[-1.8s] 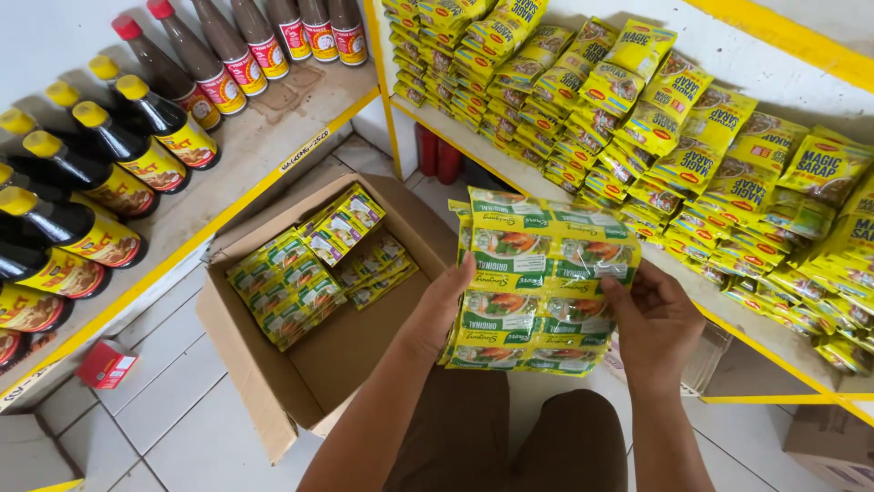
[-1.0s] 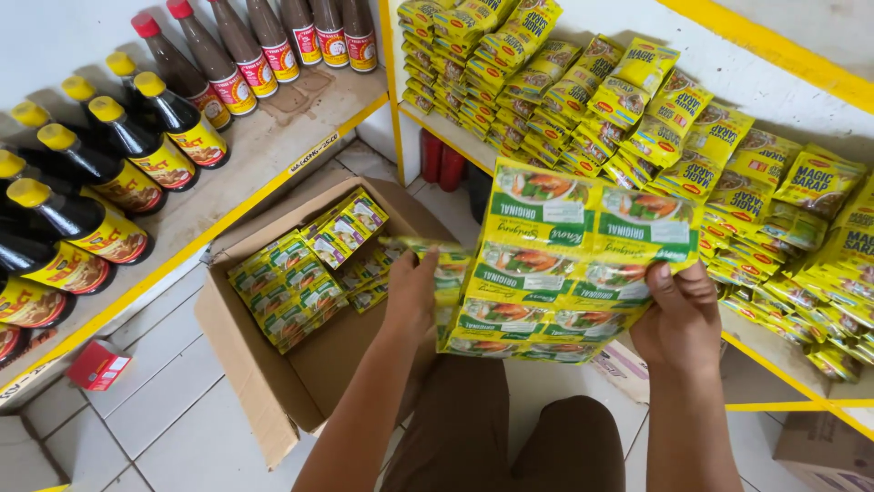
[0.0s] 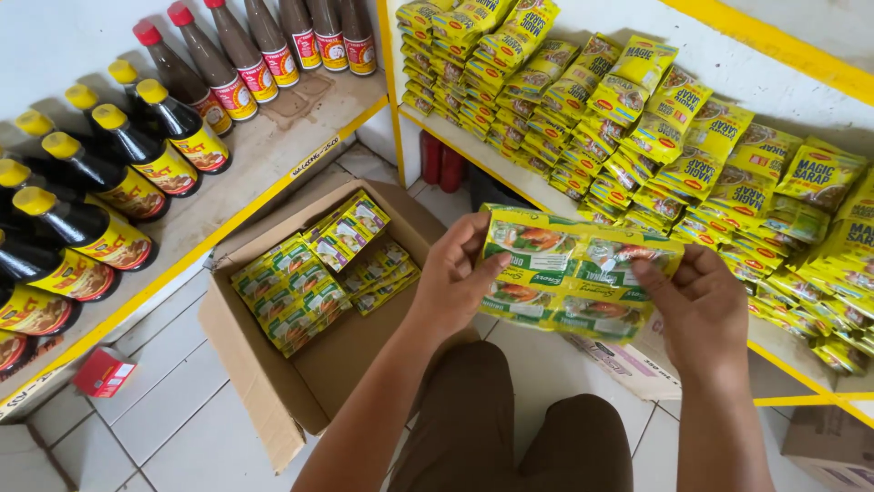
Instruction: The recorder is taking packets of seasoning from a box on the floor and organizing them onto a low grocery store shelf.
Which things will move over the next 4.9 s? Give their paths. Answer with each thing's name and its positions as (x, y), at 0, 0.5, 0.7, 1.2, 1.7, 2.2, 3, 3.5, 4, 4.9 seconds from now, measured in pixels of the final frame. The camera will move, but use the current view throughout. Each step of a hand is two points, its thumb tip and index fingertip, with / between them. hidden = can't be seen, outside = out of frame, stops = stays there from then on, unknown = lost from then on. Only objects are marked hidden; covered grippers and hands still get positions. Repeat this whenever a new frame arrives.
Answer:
green and yellow Knorr sachet strip: (574, 276) (554, 295) (578, 286) (567, 300) (573, 296) (582, 308) (602, 309) (634, 307) (608, 306) (549, 289)
left hand: (508, 258)/(508, 224) (534, 268)/(508, 239) (474, 268)/(472, 289) (485, 244)/(543, 250) (558, 356)/(587, 281) (581, 348)/(589, 304) (592, 345)/(591, 241) (584, 279)/(574, 249) (560, 342)/(537, 245) (484, 323)/(486, 241)
right hand: (641, 265)/(658, 247) (586, 296)/(592, 270) (609, 291)/(625, 275) (603, 400)/(599, 353) (590, 341)/(605, 273) (590, 343)/(610, 255) (605, 336)/(630, 293) (676, 353)/(685, 308) (642, 363)/(682, 311) (630, 270)/(632, 257)

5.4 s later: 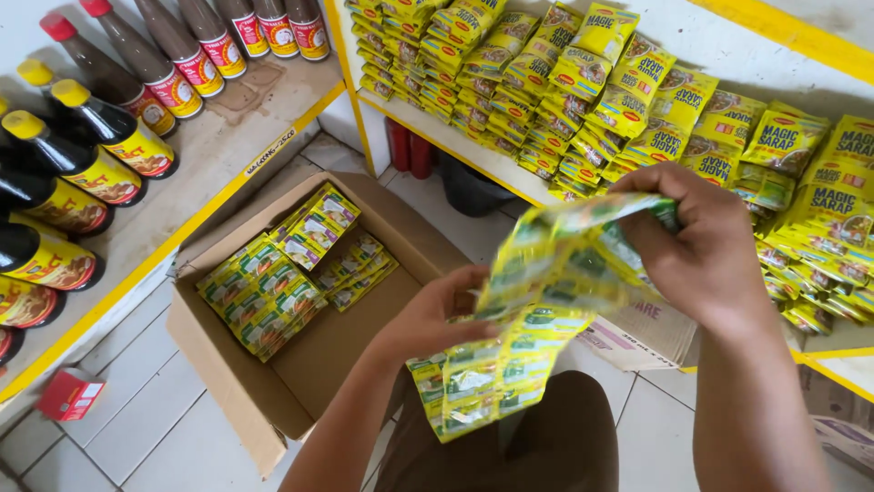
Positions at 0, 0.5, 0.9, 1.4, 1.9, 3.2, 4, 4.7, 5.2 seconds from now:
green and yellow Knorr sachet strip: (533, 307) (559, 317) (532, 274) (550, 268) (549, 270) (556, 278) (562, 282) (559, 302) (580, 301)
left hand: (498, 341)/(503, 276) (477, 259)/(483, 250) (498, 245)/(507, 234) (492, 226)/(499, 205) (503, 235)/(512, 215) (501, 291)/(487, 237) (535, 266)/(544, 245) (515, 283)/(544, 284) (537, 307)/(541, 272)
right hand: (625, 218)/(616, 200) (657, 404)/(625, 334) (593, 276)/(620, 246) (646, 260)/(656, 254) (630, 262)/(653, 230) (623, 281)/(622, 259) (590, 296)/(607, 256) (615, 346)/(596, 304) (602, 384)/(635, 323)

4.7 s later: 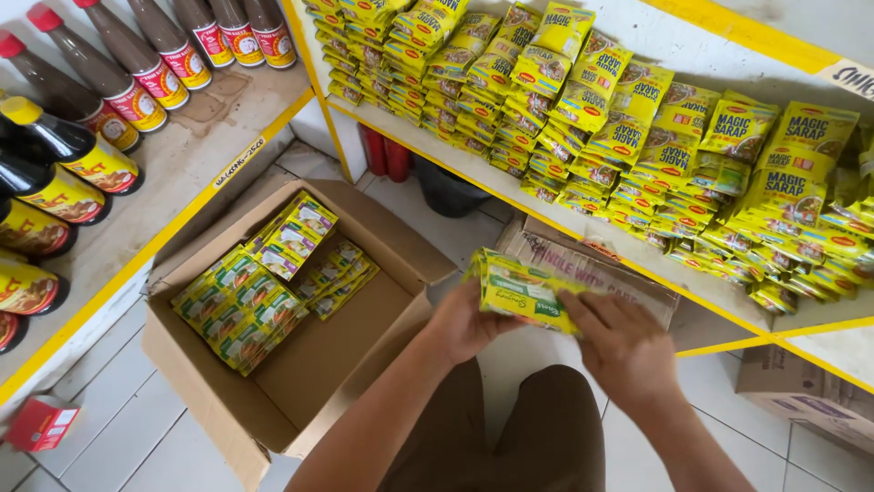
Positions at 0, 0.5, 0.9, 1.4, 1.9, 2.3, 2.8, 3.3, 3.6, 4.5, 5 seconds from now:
green and yellow Knorr sachet strip: (530, 292) (548, 290) (670, 268) outside outside outside outside hidden hidden hidden hidden
green and yellow Knorr sachet strip: (239, 310) (239, 310) (239, 310) (239, 310) (239, 310) (239, 310) (239, 310) (239, 310) (239, 310) (250, 304) (261, 314)
left hand: (489, 277)/(517, 276) (508, 299)/(513, 264) (599, 292)/(606, 205) outside outside outside outside (486, 184)/(479, 154) (339, 293)/(347, 293) (257, 351)/(265, 354) (262, 357)/(267, 358)
right hand: (585, 333)/(564, 292) (573, 370)/(602, 309) (706, 361)/(762, 312) outside outside outside outside (618, 222)/(622, 189) (431, 276)/(419, 250) (308, 307)/(321, 303) (324, 315)/(324, 313)

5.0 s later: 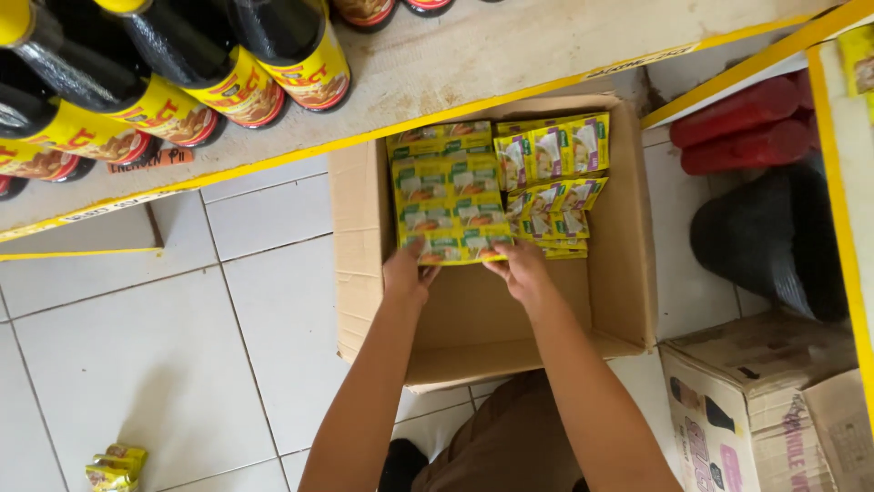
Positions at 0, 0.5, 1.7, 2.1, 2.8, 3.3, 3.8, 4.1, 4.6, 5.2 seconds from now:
green and yellow Knorr sachet strip: (453, 205) (527, 307) hidden hidden hidden hidden hidden hidden hidden hidden
green and yellow Knorr sachet strip: (440, 139) (440, 139) (440, 139) (440, 139) (440, 139) (440, 139) (440, 139) (458, 185) (472, 186) (483, 217)
left hand: (419, 239)/(418, 238) (473, 308)/(469, 287) unknown
right hand: (495, 244)/(494, 237) (577, 333)/(573, 307) unknown

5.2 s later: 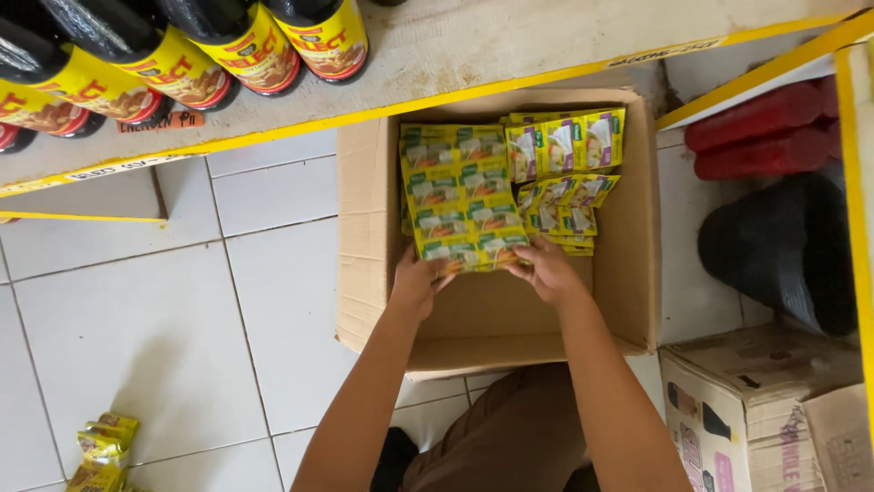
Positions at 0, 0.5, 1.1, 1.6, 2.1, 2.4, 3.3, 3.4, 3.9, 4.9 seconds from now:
green and yellow Knorr sachet strip: (462, 202) (499, 276) outside hidden hidden hidden hidden hidden hidden hidden
left hand: (443, 259)/(426, 240) (470, 300)/(456, 261) (850, 472)/(839, 355) unknown
right hand: (518, 245)/(513, 241) (562, 285)/(555, 270) outside unknown

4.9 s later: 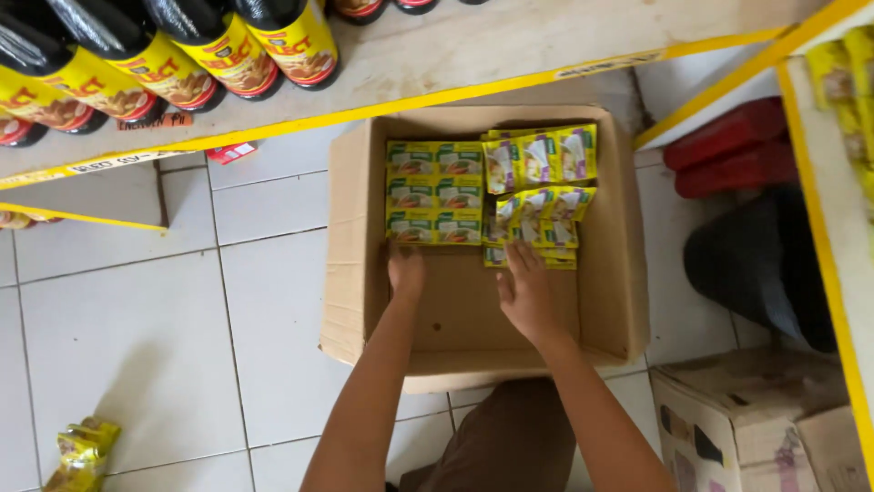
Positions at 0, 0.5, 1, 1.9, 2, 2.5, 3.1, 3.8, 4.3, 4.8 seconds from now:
green and yellow Knorr sachet strip: (434, 193) (430, 189) (432, 192) (448, 220) (447, 225) (470, 320) outside hidden hidden hidden
left hand: (412, 249)/(399, 241) (405, 228)/(417, 229) (411, 230)/(404, 228) (425, 248)/(416, 239) (424, 253)/(414, 245) (424, 326)/(428, 321) outside/(837, 487) unknown
right hand: (502, 275)/(508, 244) (471, 232)/(475, 244) (473, 228)/(475, 226) (484, 259)/(493, 243) (488, 258)/(493, 246) (513, 346)/(512, 330) outside unknown

